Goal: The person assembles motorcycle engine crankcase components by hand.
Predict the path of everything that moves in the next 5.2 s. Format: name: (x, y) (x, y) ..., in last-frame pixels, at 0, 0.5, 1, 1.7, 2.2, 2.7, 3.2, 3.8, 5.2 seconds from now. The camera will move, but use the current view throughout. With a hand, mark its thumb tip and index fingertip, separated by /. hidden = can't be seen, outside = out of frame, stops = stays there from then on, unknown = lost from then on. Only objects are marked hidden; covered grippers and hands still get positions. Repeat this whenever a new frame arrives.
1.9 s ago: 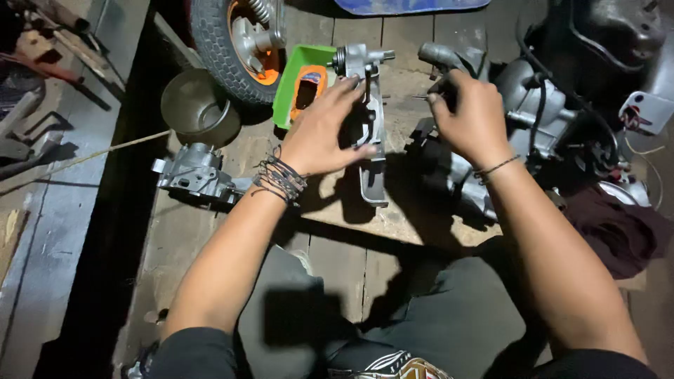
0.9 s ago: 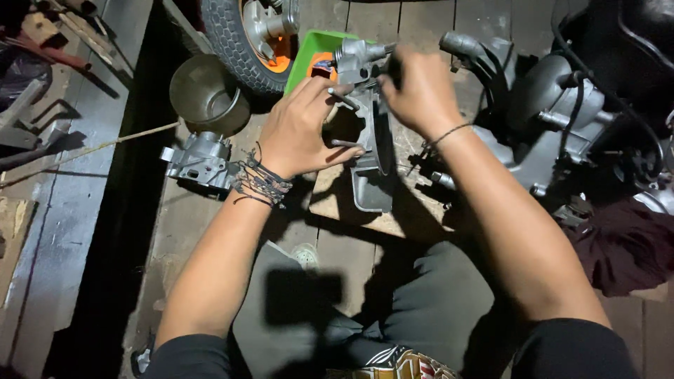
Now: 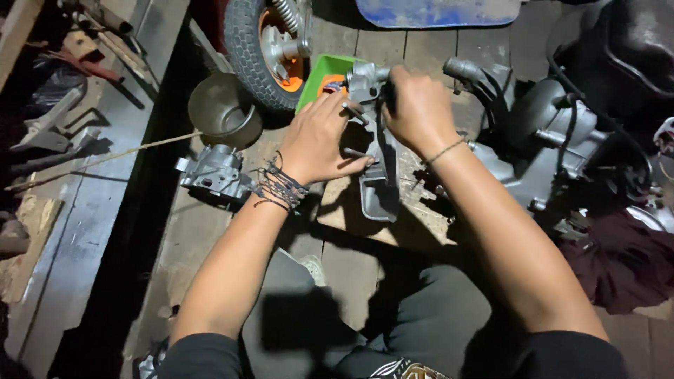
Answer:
silver crankcase half with studs: (379, 141) (378, 142) (384, 142) (389, 138) (391, 132) (396, 134) (392, 136) (398, 133) (373, 142)
small dark hand tool with thin metal tip: (389, 93) (405, 90) (410, 104) (433, 96) (428, 104) (422, 108) (430, 99) (408, 100) (401, 98)
left hand: (373, 157)/(356, 110) (374, 159)/(362, 113) (381, 159)/(369, 110) (397, 157)/(387, 92) (405, 157)/(395, 75) (406, 156)/(399, 65) (401, 156)/(393, 67) (406, 153)/(402, 65) (361, 168)/(350, 87)
right hand: (388, 105)/(400, 88) (406, 99)/(411, 92) (396, 110)/(402, 105) (420, 102)/(421, 95) (431, 114)/(436, 99) (429, 118)/(421, 100) (434, 112)/(424, 96) (424, 101)/(416, 100) (399, 98)/(398, 94)

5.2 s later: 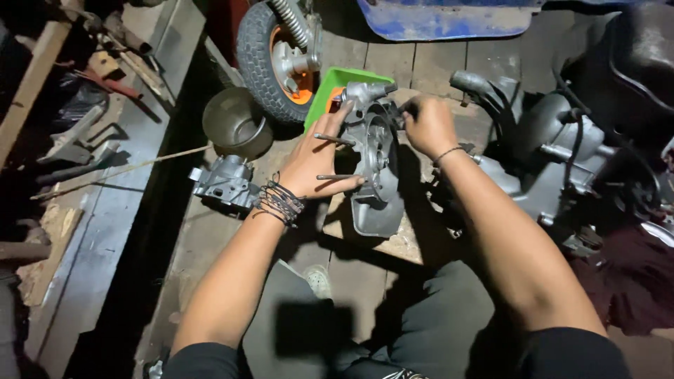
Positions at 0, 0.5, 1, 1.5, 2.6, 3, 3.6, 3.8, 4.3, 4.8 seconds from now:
small dark hand tool with thin metal tip: (405, 113) (402, 143) (398, 131) (394, 124) (407, 123) (398, 115) (397, 129) (420, 122) (423, 129) (410, 155)
left hand: (363, 182)/(353, 104) (368, 177)/(361, 95) (379, 175)/(373, 93) (381, 173)/(377, 91) (388, 172)/(386, 92) (384, 173)/(378, 96) (386, 173)/(380, 95) (386, 175)/(378, 98) (384, 174)/(376, 101) (379, 177)/(370, 99)
right hand: (404, 113)/(403, 109) (409, 157)/(400, 139) (403, 143)/(397, 134) (403, 142)/(397, 126) (404, 130)/(399, 123) (400, 123)/(399, 118) (402, 143)/(399, 131) (417, 132)/(411, 122) (419, 139)/(415, 125) (415, 168)/(414, 156)

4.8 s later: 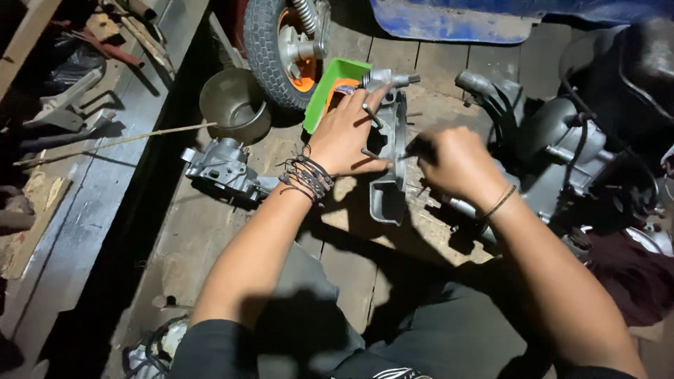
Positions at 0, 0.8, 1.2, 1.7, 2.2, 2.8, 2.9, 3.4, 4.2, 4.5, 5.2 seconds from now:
silver crankcase half with studs: (391, 146) (400, 145) (400, 144) (398, 143) (403, 143) (403, 144) (402, 144) (398, 144) (402, 144) stops
small dark hand tool with thin metal tip: (419, 147) (450, 112) (437, 156) (429, 149) (421, 132) (427, 154) (437, 152) (428, 148) (443, 110) (441, 149) (449, 97)
left hand: (390, 166)/(387, 86) (404, 165)/(405, 75) (407, 164)/(408, 79) (399, 164)/(404, 77) (406, 164)/(411, 79) (405, 166)/(407, 87) (404, 165)/(406, 86) (400, 164)/(402, 82) (404, 165)/(404, 90) (405, 162)/(407, 86) (404, 167)/(407, 84)
right hand: (424, 160)/(423, 149) (449, 119)/(441, 103) (444, 175)/(433, 161) (433, 156)/(434, 154) (432, 144)/(424, 133) (431, 172)/(431, 157) (436, 165)/(436, 152) (425, 159)/(428, 147) (440, 125)/(436, 112) (437, 161)/(450, 151) (441, 103)/(438, 95)

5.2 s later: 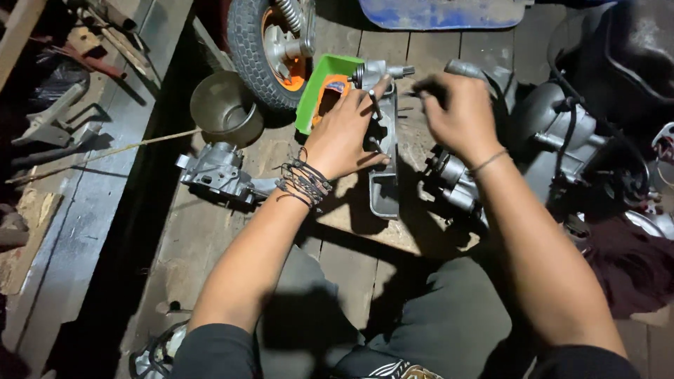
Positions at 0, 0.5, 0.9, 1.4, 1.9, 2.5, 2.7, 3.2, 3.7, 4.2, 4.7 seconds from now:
small dark hand tool with thin metal tip: (430, 89) (419, 81) (430, 88) (417, 103) (442, 101) (423, 111) (432, 106) (414, 107) (438, 102) (438, 103) (421, 104)
right hand: (421, 97)/(418, 89) (407, 90)/(406, 86) (420, 98)/(415, 91) (417, 110)/(409, 110) (442, 101)/(437, 96) (421, 113)/(415, 112) (431, 109)/(424, 104) (411, 110)/(406, 102) (437, 97)/(434, 89) (440, 105)/(434, 96) (413, 110)/(411, 105)

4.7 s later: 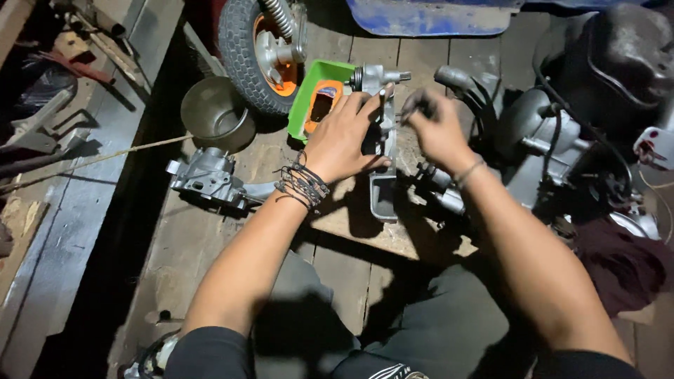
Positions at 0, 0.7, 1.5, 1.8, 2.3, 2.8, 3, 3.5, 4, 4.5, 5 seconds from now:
silver crankcase half with studs: (385, 143) (398, 141) (380, 154) (380, 155) (377, 150) (378, 149) (380, 150) (383, 148) (385, 148) (400, 147) (398, 145)
small dark hand tool with thin metal tip: (413, 108) (433, 83) (431, 110) (454, 120) (434, 125) (431, 113) (428, 117) (423, 122) (452, 112) (443, 127) (454, 120)
left hand: (388, 164)/(387, 89) (406, 154)/(398, 101) (387, 176)/(380, 105) (385, 168)/(376, 108) (381, 161)/(371, 106) (384, 160)/(375, 106) (385, 161)/(379, 101) (385, 160)/(382, 101) (386, 167)/(384, 100) (402, 174)/(409, 94) (399, 172)/(404, 99)
right hand: (405, 114)/(403, 110) (428, 93)/(428, 82) (420, 119)/(417, 106) (447, 129)/(443, 119) (410, 131)/(419, 119) (416, 108)/(420, 110) (406, 121)/(415, 115) (409, 125)/(410, 123) (437, 112)/(442, 111) (429, 128)/(429, 125) (443, 121)/(450, 111)

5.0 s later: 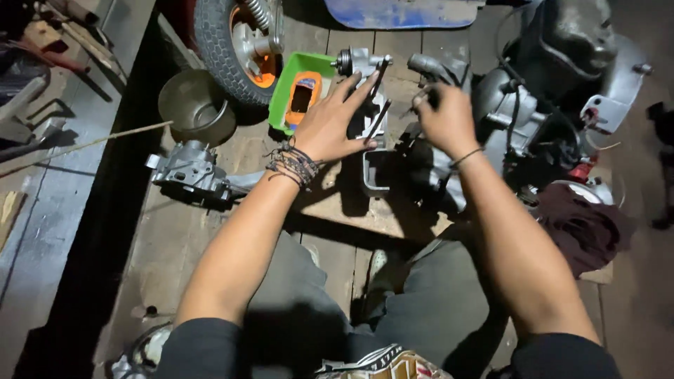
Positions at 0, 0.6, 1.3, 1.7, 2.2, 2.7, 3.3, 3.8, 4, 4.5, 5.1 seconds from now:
small dark hand tool with thin metal tip: (425, 98) (418, 103) (420, 98) (413, 106) (424, 96) (425, 97) (397, 138) (394, 141) (425, 130) (434, 109) (402, 76)
left hand: (376, 148)/(377, 76) (371, 155)/(374, 76) (371, 157)/(375, 78) (372, 152)/(375, 78) (372, 151)/(375, 78) (368, 150)/(372, 79) (371, 152)/(373, 80) (367, 151)/(377, 81) (365, 152)/(376, 80) (367, 152)/(375, 82) (360, 154)/(359, 85)
right hand: (416, 100)/(421, 91) (413, 103)/(421, 105) (409, 99)/(414, 99) (401, 105)/(403, 104) (419, 96)/(426, 92) (415, 97)/(421, 98) (385, 142)/(392, 141) (390, 145)/(407, 144) (424, 132)/(440, 132) (426, 108)/(436, 108) (394, 73)/(393, 64)

